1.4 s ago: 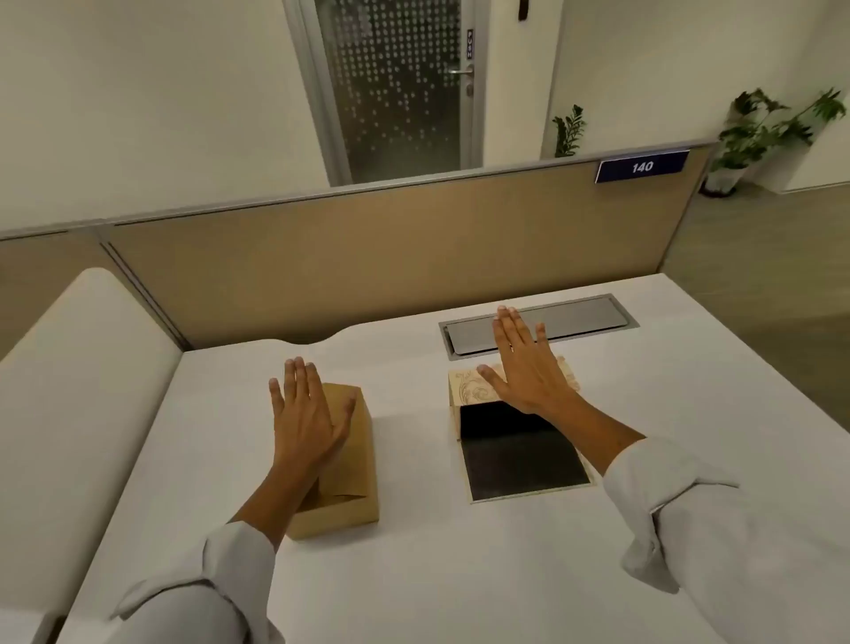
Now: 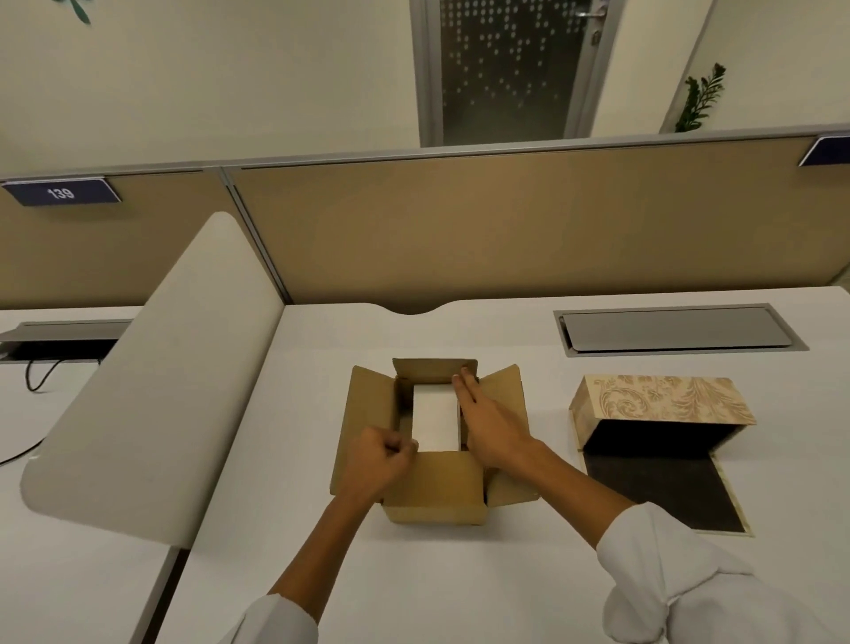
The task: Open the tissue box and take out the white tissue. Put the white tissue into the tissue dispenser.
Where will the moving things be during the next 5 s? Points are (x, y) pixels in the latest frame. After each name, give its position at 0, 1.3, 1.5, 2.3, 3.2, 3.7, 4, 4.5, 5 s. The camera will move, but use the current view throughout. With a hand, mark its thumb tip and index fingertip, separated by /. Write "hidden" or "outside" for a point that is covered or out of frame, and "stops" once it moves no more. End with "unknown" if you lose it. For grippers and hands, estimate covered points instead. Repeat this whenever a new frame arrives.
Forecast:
white tissue stack: (436, 420) (427, 442) (416, 441) (532, 407) (714, 500) (690, 478) (687, 476) (683, 478) (715, 473)
beige patterned tissue dispenser: (660, 428) (660, 428) (660, 428) (660, 428) (660, 428) (660, 428) (660, 428) (660, 428) (678, 415)
left hand: (414, 439)/(411, 462) (420, 514)/(388, 510) (416, 518)/(384, 509) (486, 433)/(495, 433) (679, 489)/(645, 481) (653, 451)/(624, 453) (663, 448)/(607, 444) (633, 452)/(590, 454) (706, 513)/(692, 480)
right hand: (475, 428)/(455, 372) (415, 444)/(438, 440) (401, 438)/(428, 430) (519, 382)/(508, 372) (748, 498)/(737, 496) (728, 466)/(717, 478) (728, 463)/(723, 480) (725, 463)/(727, 480) (699, 372)/(705, 353)

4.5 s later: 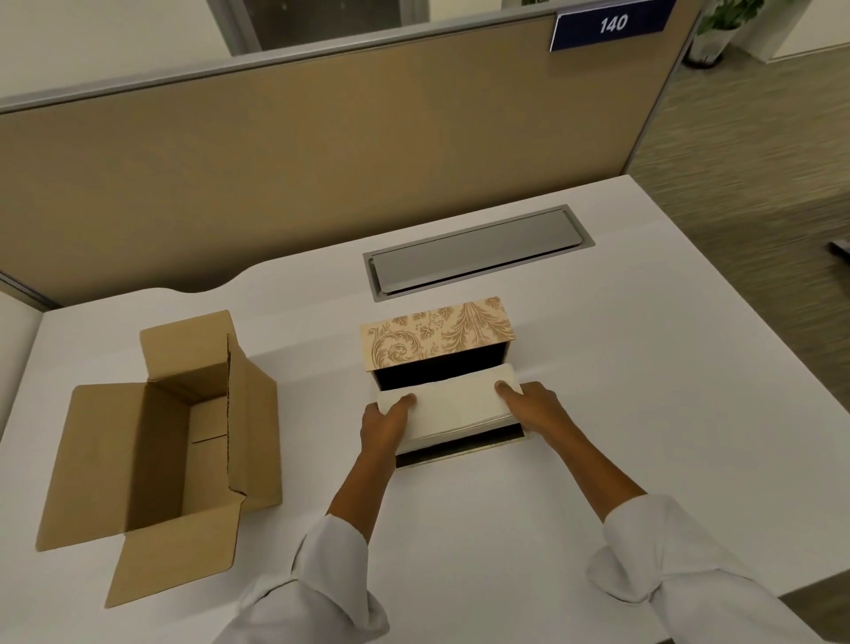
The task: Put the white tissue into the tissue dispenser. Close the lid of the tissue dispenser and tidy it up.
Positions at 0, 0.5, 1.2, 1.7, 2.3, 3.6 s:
white tissue stack: (450, 409) (452, 406) (456, 428) (455, 433) hidden hidden
beige patterned tissue dispenser: (438, 348) (434, 350) (451, 386) (452, 387) (450, 395) (456, 413)
left hand: (411, 394)/(385, 403) (462, 440)/(450, 412) (477, 466)/(466, 416) (474, 480)/(461, 424) (466, 458)/(436, 394) (480, 507)/(439, 436)
right hand: (498, 380)/(513, 392) (441, 304)/(455, 280) (421, 357)/(434, 373) (420, 360)/(435, 378) (417, 367)/(435, 387) (491, 387)/(489, 349)

